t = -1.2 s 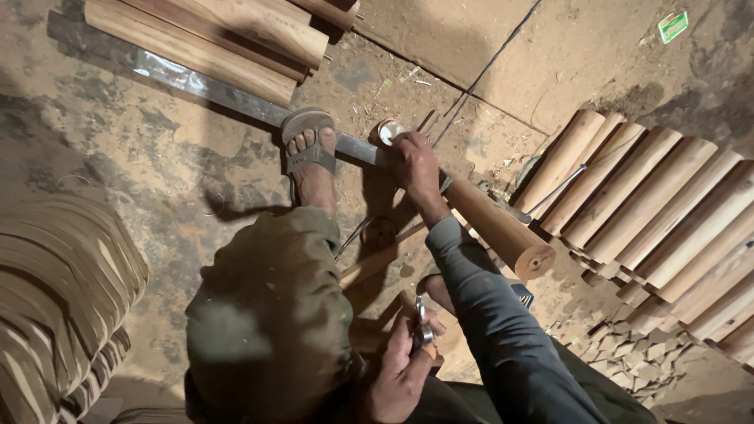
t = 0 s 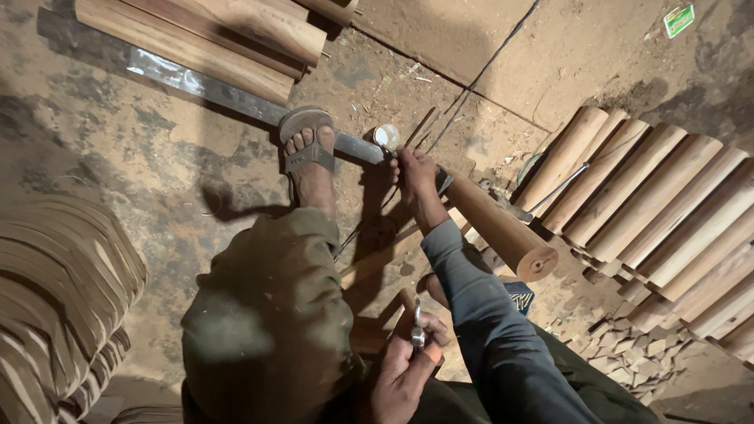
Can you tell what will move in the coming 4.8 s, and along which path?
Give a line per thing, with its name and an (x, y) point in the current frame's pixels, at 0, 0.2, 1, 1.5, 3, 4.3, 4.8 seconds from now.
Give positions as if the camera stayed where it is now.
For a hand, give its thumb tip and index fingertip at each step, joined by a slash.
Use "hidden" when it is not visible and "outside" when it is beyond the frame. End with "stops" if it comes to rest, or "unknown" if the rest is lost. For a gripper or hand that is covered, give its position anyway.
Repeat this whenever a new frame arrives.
small metal bolt with nuts: (389, 153) (383, 148) outside outside (699, 249) (616, 287) (626, 315)
flat wooden striking stick: (386, 253) (386, 253) (386, 253) (386, 253) (386, 253) (649, 273) (622, 265)
long steel ring spanner: (417, 326) (415, 320) (442, 335) (459, 227) (501, 182) (491, 174) (447, 217)
short steel open-ended wrench: (418, 338) (413, 332) (428, 306) (468, 206) (492, 193) (481, 180) (440, 174)
left hand: (438, 348)/(440, 331) (438, 341)/(441, 325) (467, 311)/(468, 291) (499, 219)/(498, 207) (515, 207)/(523, 198) (500, 199)/(501, 186) (464, 179)/(466, 164)
right hand: (400, 149)/(397, 155) (397, 150)/(394, 155) (560, 258)/(573, 252) (550, 252)/(564, 246) (413, 199)/(411, 192) (525, 355)/(595, 340) (538, 346)/(606, 319)

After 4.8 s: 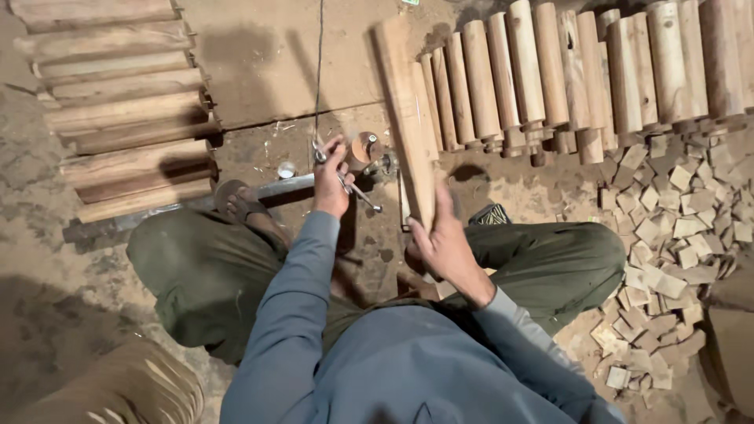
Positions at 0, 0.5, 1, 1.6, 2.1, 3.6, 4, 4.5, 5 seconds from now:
flat wooden striking stick: (408, 127) (391, 137) (411, 138) (393, 156) (405, 224) (373, 237) stops
long steel ring spanner: (351, 185) (364, 203) (365, 200) (364, 205) (351, 199) (412, 168) (407, 170) (404, 171) (401, 174)
short steel open-ended wrench: (323, 158) (333, 176) (335, 172) (336, 174) (328, 161) (344, 194) (348, 193) (356, 195) (360, 187)
left hand: (341, 151)/(338, 141) (348, 167)/(353, 171) (350, 168)/(352, 167) (351, 167)/(355, 168) (346, 156)/(345, 162) (344, 179)/(337, 164) (353, 185)/(342, 165) (355, 192)/(349, 164) (361, 187)/(351, 157)
right hand: (409, 220)/(432, 170) (416, 222)/(433, 176) (420, 222)/(425, 211) (413, 221)/(424, 209) (392, 238)/(391, 239) (413, 165)/(402, 151) (414, 168)/(398, 154) (410, 168)/(400, 181) (405, 174)/(397, 186)

